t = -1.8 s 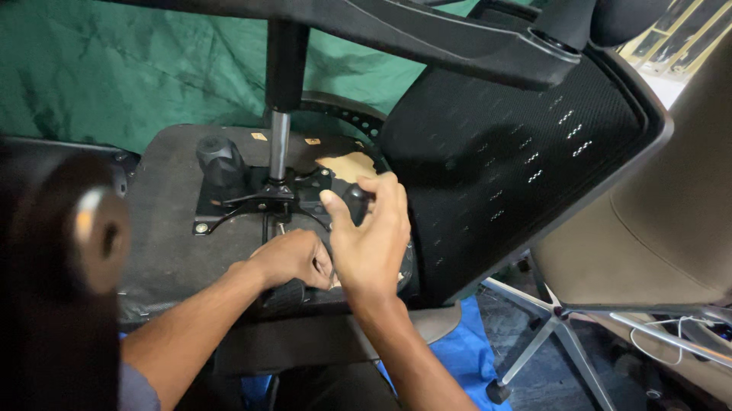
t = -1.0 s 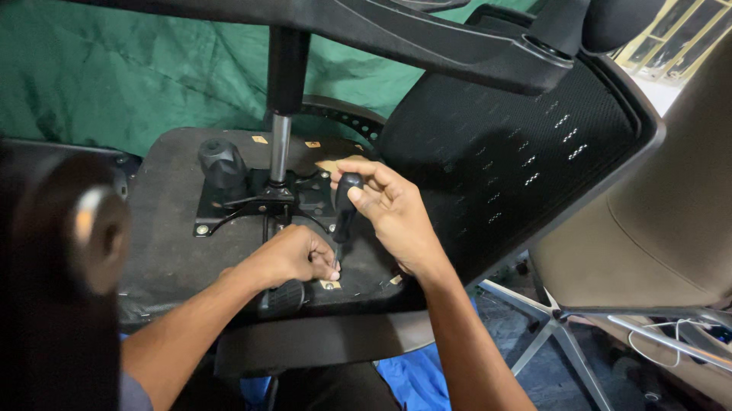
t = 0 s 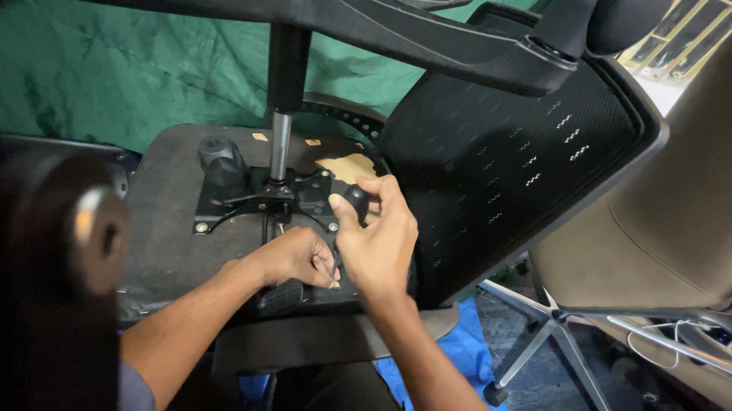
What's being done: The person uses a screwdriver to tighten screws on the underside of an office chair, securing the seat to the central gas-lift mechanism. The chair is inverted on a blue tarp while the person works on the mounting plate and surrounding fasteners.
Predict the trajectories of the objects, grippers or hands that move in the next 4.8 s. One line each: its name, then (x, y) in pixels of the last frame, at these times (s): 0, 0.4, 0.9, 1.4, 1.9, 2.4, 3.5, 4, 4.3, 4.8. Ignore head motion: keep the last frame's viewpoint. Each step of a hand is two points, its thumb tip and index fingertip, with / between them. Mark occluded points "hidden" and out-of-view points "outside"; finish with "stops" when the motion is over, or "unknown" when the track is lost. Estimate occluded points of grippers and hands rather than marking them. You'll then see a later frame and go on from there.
black-handled screwdriver: (349, 219) (344, 222) (346, 228) (354, 231) (347, 230) (341, 228) (390, 221) (427, 214) (443, 208) (447, 210)
small silver screw: (336, 275) (328, 278) (310, 265) (293, 253) (293, 253) (293, 253) hidden hidden hidden (397, 280)
small silver screw: hidden hidden hidden (285, 204) (240, 274) (244, 286) hidden hidden hidden (240, 292)
left hand: (329, 287)/(332, 280) (324, 274)/(339, 261) (290, 224)/(294, 221) (280, 209)/(286, 199) (235, 279)/(241, 268) (250, 293)/(246, 279) (295, 256)/(306, 238) (315, 257)/(322, 253) (373, 257)/(380, 247) (393, 271)/(398, 261)
right hand: (340, 203)/(360, 193) (334, 196)/(351, 180) (336, 201)/(356, 187) (352, 198)/(371, 185) (341, 197)/(358, 182) (329, 205)/(348, 188) (395, 184)/(409, 171) (430, 184)/(443, 171) (449, 179)/(462, 167) (456, 181)/(470, 167)

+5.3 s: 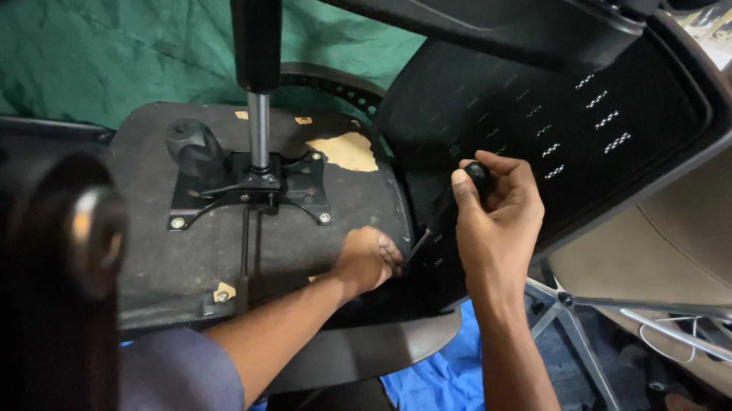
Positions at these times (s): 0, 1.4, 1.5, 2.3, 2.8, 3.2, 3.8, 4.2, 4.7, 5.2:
black-handled screwdriver: (446, 208) (436, 228) (436, 228) (427, 232) (427, 234) (427, 235) (426, 229) (424, 235) stops
left hand: (385, 269)/(401, 261) (388, 278)/(395, 271) (390, 280)/(394, 270) (384, 279)/(394, 271) (385, 281)/(392, 277) (387, 280)/(389, 273) (375, 269)/(390, 275) (383, 278)/(391, 270) (378, 277)/(386, 268) (372, 293)/(378, 267)
right hand: (459, 173)/(477, 158) (449, 193)/(459, 175) (448, 194)/(458, 176) (436, 196)/(453, 186) (438, 196)/(455, 186) (442, 191)/(457, 182) (430, 187)/(446, 186) (436, 183)/(444, 189) (439, 180)/(442, 191) (446, 182)/(453, 185)

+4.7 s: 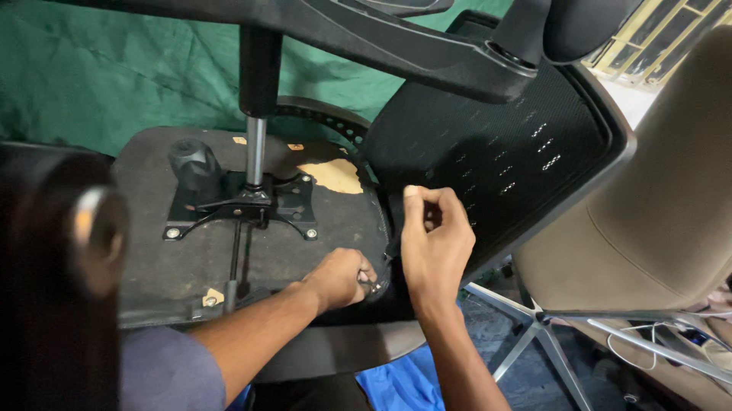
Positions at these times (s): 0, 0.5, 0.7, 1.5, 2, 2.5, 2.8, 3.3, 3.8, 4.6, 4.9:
left hand: (365, 288)/(373, 279) (359, 301)/(364, 278) (355, 307)/(356, 275) (355, 305)/(354, 285) (355, 306)/(354, 285) (353, 305)/(354, 285) (353, 306)/(354, 286) (354, 304)/(354, 283) (354, 305)/(354, 283) (361, 320)/(376, 296) (354, 321)/(372, 301)
right hand: (412, 193)/(417, 203) (418, 195)/(425, 198) (412, 202)/(421, 204) (409, 199)/(422, 202) (411, 201)/(422, 201) (423, 195)/(426, 192) (421, 186)/(428, 200) (417, 196)/(422, 189) (415, 198)/(424, 198) stops

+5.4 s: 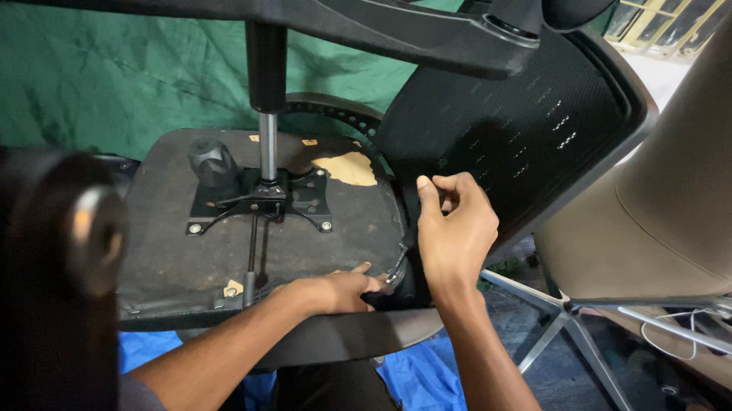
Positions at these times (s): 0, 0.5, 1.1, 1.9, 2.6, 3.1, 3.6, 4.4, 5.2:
left hand: (369, 316)/(391, 293) (375, 312)/(391, 283) (383, 307)/(396, 277) (382, 307)/(404, 268) (389, 307)/(403, 274) (389, 307)/(402, 275) (382, 300)/(394, 278) (375, 294)/(382, 280) (376, 305)/(385, 293)
right hand: (426, 181)/(437, 187) (424, 184)/(437, 192) (416, 191)/(440, 185) (436, 187)/(445, 181) (419, 186)/(441, 181) (435, 182)/(442, 182) (426, 186)/(434, 192) (412, 188)/(434, 192) (409, 196)/(425, 193)

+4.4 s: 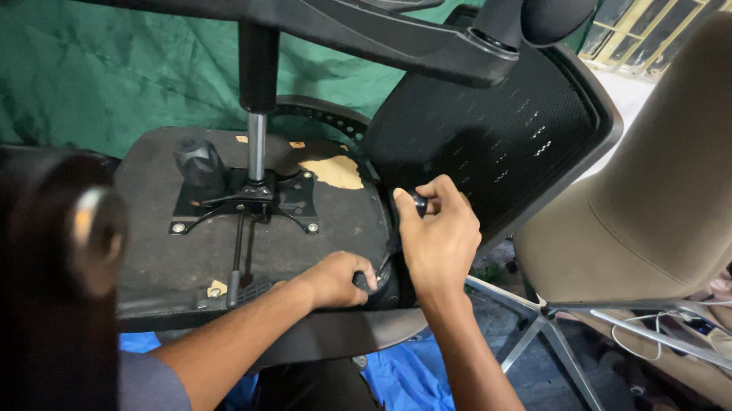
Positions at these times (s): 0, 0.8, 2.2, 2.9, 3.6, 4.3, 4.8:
left hand: (363, 298)/(371, 283) (364, 308)/(373, 296) (366, 315)/(388, 281) (372, 311)/(383, 282) (370, 311)/(380, 283) (361, 301)/(373, 287) (351, 289)/(364, 281)
right hand: (402, 193)/(424, 198) (400, 201)/(415, 199) (424, 199)/(425, 190) (427, 204)/(427, 195) (418, 190)/(425, 195) (400, 196)/(420, 191) (400, 204)/(424, 210)

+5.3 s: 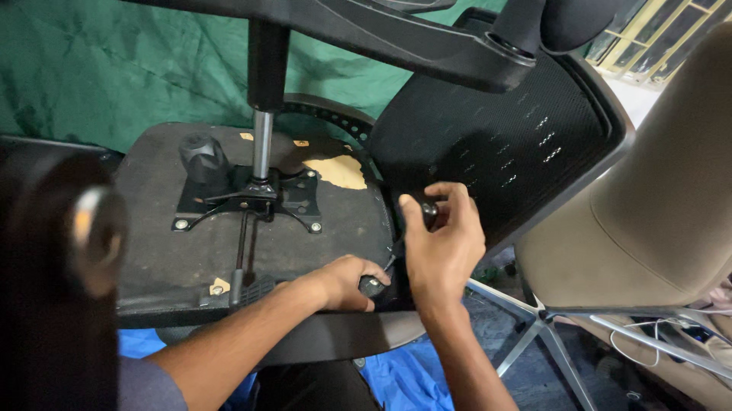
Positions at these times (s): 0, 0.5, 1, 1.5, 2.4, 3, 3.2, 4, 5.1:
left hand: (371, 309)/(387, 283) (359, 282)/(371, 271) (338, 252)/(351, 236) (351, 255)/(365, 245) (349, 275)/(361, 264) (347, 365)/(355, 314) (356, 367)/(365, 310) (357, 363)/(362, 307) (359, 361)/(354, 309)
right hand: (409, 200)/(431, 198) (413, 199)/(428, 202) (406, 195)/(424, 199) (415, 186)/(427, 197) (413, 188)/(424, 182) (392, 197)/(410, 198) (402, 190)/(415, 195) (422, 191)/(437, 193) (424, 193)/(437, 194)

